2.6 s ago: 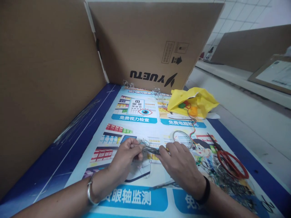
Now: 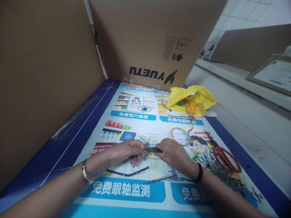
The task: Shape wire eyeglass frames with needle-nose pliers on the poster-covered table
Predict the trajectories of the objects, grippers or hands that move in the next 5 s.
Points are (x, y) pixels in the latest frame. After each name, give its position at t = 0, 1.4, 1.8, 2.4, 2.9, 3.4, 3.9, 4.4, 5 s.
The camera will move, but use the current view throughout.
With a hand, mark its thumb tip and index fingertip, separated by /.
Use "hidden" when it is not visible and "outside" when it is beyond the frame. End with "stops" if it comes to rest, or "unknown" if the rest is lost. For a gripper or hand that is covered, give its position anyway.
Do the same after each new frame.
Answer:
left hand: (147, 151)/(145, 156) (145, 145)/(141, 150) (145, 145)/(142, 149) (145, 145)/(142, 149) (144, 145)/(142, 149) (145, 144)/(142, 148) (145, 146)/(144, 150) (143, 149)/(142, 152) (144, 146)/(142, 150)
right hand: (156, 154)/(157, 151) (158, 149)/(161, 148) (162, 148)/(161, 144) (160, 148)/(161, 144) (162, 150)/(161, 145) (160, 149)/(162, 144) (161, 148)/(162, 145) (158, 151)/(159, 146) (164, 148)/(162, 144)

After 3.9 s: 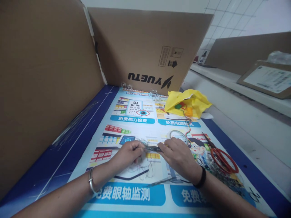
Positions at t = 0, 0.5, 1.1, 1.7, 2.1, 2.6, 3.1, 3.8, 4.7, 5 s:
yellow-handled needle-nose pliers: (156, 149) (156, 150) (157, 150) (157, 150) (157, 151) (157, 149) (157, 151) (158, 151) (163, 146) (161, 147)
left hand: (144, 149)/(143, 153) (143, 152)/(142, 155) (143, 149)/(142, 153) (144, 149)/(142, 153) (143, 149)/(142, 153) (144, 148)/(142, 152) (143, 150)/(142, 154) (148, 153)/(144, 157) (144, 143)/(142, 149) (145, 145)/(143, 150)

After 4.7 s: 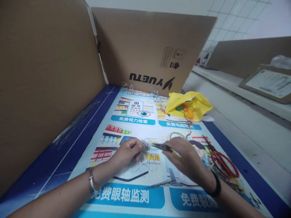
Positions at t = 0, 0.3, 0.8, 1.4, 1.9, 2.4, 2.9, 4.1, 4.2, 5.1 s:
yellow-handled needle-nose pliers: (164, 148) (162, 148) (160, 149) (157, 151) (158, 151) (159, 153) (162, 151) (164, 147) (163, 147) (159, 152)
left hand: (144, 144)/(142, 150) (145, 146)/(143, 151) (147, 150)/(145, 155) (147, 152)/(143, 157) (146, 152)/(143, 157) (146, 150)/(143, 156) (146, 148)/(144, 153) (145, 149)/(143, 154) (145, 150)/(143, 154) (147, 151)/(143, 157)
right hand: (165, 150)/(164, 147) (162, 151)/(162, 146) (160, 152)/(160, 149) (159, 154)/(160, 150) (162, 154)/(162, 150) (163, 154)/(165, 153) (164, 154)/(168, 154) (165, 149)/(169, 149) (165, 150)/(167, 149) (165, 153)/(163, 150)

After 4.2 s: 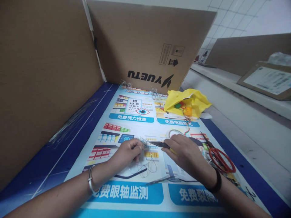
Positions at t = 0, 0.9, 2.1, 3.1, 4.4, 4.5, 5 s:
yellow-handled needle-nose pliers: (162, 145) (158, 149) (157, 153) (157, 151) (159, 149) (159, 150) (158, 154)
bent silver wire frame: (146, 151) (147, 153) (146, 154) (146, 152) (147, 153) (147, 153) (143, 157)
left hand: (144, 147)/(142, 152) (145, 149)/(142, 154) (144, 150)/(141, 159) (145, 147)/(147, 150) (146, 148)/(143, 155) (147, 148)/(143, 155) (148, 154)/(145, 160)
right hand: (164, 148)/(166, 146) (164, 150)/(162, 147) (166, 154)/(161, 149) (160, 152)/(162, 152) (162, 152)/(162, 150) (161, 153)/(161, 150) (158, 157)/(162, 155)

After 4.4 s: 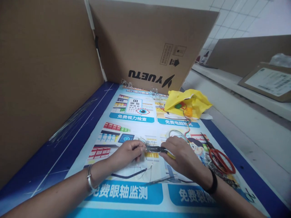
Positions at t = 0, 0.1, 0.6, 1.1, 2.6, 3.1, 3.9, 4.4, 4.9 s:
yellow-handled needle-nose pliers: (160, 150) (159, 150) (158, 154) (157, 154) (157, 159) (159, 153) (158, 154) (157, 155) (160, 147)
bent silver wire frame: (147, 153) (147, 154) (144, 157) (144, 158) (143, 158) (144, 156) (144, 157) (144, 157) (142, 153)
left hand: (146, 148)/(144, 155) (147, 148)/(143, 156) (148, 154)/(145, 160) (148, 155)/(144, 161) (148, 159)/(144, 164) (147, 154)/(145, 159) (145, 156)/(145, 161) (146, 156)/(143, 161) (144, 145)/(142, 150)
right hand: (162, 153)/(162, 150) (161, 153)/(161, 150) (158, 157)/(162, 155) (159, 158)/(163, 157) (157, 161)/(161, 159) (157, 157)/(161, 156) (160, 157)/(163, 155) (160, 157)/(162, 157) (160, 150)/(163, 150)

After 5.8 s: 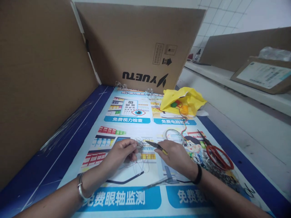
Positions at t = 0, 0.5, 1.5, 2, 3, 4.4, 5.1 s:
yellow-handled needle-nose pliers: (157, 146) (158, 147) (155, 150) (157, 155) (153, 151) (151, 147) (150, 147)
left hand: (139, 145)/(138, 149) (140, 146)/(135, 147) (136, 146)/(134, 150) (133, 140)/(131, 145) (133, 142)/(134, 146) (138, 148)/(135, 148) (139, 156)/(136, 154)
right hand: (157, 150)/(159, 150) (158, 151)/(160, 150) (155, 154)/(156, 151) (157, 159)/(159, 157) (157, 153)/(161, 153) (152, 151)/(152, 148) (153, 148)/(157, 149)

